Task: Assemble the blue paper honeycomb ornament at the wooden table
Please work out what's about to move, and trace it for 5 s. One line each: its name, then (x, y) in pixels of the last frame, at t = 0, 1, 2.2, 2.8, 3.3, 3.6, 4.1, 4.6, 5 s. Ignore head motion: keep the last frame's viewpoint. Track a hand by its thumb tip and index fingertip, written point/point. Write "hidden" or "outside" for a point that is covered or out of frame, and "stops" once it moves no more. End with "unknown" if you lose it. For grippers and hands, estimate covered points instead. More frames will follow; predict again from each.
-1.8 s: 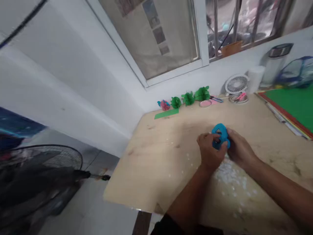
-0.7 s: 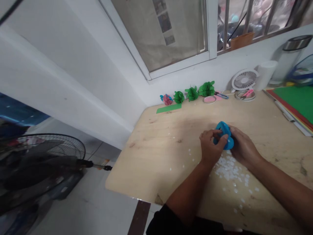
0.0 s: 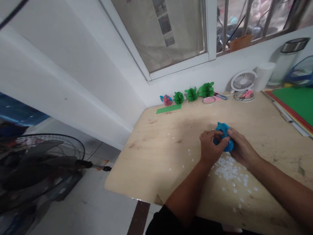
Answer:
left hand: (228, 139)/(224, 136) (218, 133)/(221, 137) (228, 138)/(227, 135) (222, 136)/(226, 136) (221, 137)/(224, 137) (220, 136)/(224, 136) (219, 136)/(223, 135) (213, 134)/(213, 128) (220, 136)/(224, 133)
right hand: (226, 129)/(222, 130) (227, 127)/(223, 129) (228, 127)/(223, 128) (228, 127)/(222, 127) (228, 127)/(222, 128) (231, 127)/(223, 131) (222, 133)/(222, 122) (223, 132)/(223, 122) (221, 133)/(221, 124)

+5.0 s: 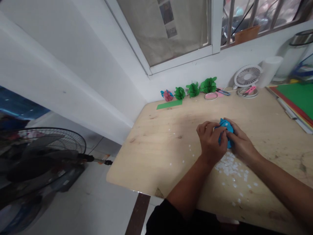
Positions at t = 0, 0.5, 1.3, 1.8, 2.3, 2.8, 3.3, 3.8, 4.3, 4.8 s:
blue paper honeycomb ornament: (226, 132) (223, 135) (222, 136) (224, 134) (234, 126) (230, 125) (228, 126) (227, 126) (231, 126) (232, 126)
left hand: (222, 132)/(225, 129) (219, 128)/(221, 129) (214, 128)/(217, 128) (216, 128)/(219, 129) (235, 140)/(236, 142) (232, 136)/(231, 134) (231, 136)/(231, 136) (229, 135)/(230, 138) (232, 137)/(231, 139) (236, 140)/(233, 139)
right hand: (222, 129)/(222, 120) (219, 131)/(218, 122) (219, 133)/(217, 122) (221, 130)/(220, 121) (235, 120)/(236, 114) (230, 123)/(231, 114) (228, 125)/(230, 116) (226, 126)/(228, 117) (231, 124)/(233, 115) (233, 122)/(236, 116)

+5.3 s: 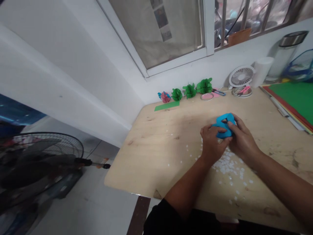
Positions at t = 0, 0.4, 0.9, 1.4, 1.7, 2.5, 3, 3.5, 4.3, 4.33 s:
blue paper honeycomb ornament: (224, 125) (223, 125) (223, 126) (223, 127) (221, 127) (221, 128) (220, 128) (218, 128) stops
left hand: (231, 138)/(226, 133) (225, 132)/(222, 131) (219, 128)/(219, 131) (219, 129)/(219, 131) (223, 130)/(217, 130) (220, 130)/(219, 132) (220, 129)/(219, 132) (216, 128)/(216, 132) (213, 131)/(215, 133) (214, 131)/(215, 133)
right hand: (227, 120)/(228, 115) (229, 119)/(227, 117) (228, 120)/(227, 116) (228, 120)/(227, 116) (226, 121)/(225, 116) (222, 124)/(223, 117) stops

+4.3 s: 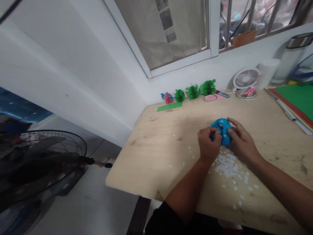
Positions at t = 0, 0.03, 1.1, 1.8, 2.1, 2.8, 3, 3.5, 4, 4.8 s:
left hand: (217, 133)/(219, 135) (217, 133)/(219, 135) (217, 127)/(215, 132) (225, 133)/(222, 131) (229, 135)/(225, 131) (222, 131)/(222, 131) (222, 131)/(221, 131) (221, 131)/(222, 131) (220, 129)/(216, 128) (226, 133)/(221, 124)
right hand: (225, 128)/(225, 120) (225, 127)/(225, 120) (223, 130)/(217, 130) (225, 127)/(221, 127) (226, 127)/(224, 127) (226, 127)/(225, 126) (226, 128)/(225, 125) (226, 128)/(225, 125) (223, 130)/(221, 128) (228, 129)/(225, 127)

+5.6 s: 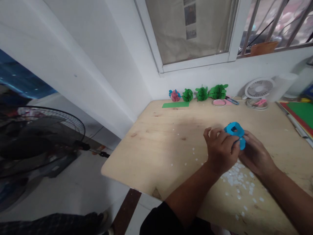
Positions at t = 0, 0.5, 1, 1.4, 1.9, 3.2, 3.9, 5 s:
left hand: (236, 142)/(239, 142) (236, 139)/(233, 143) (232, 139)/(236, 138) (238, 140)/(235, 137) (239, 141)/(233, 133) (239, 141)/(238, 140) stops

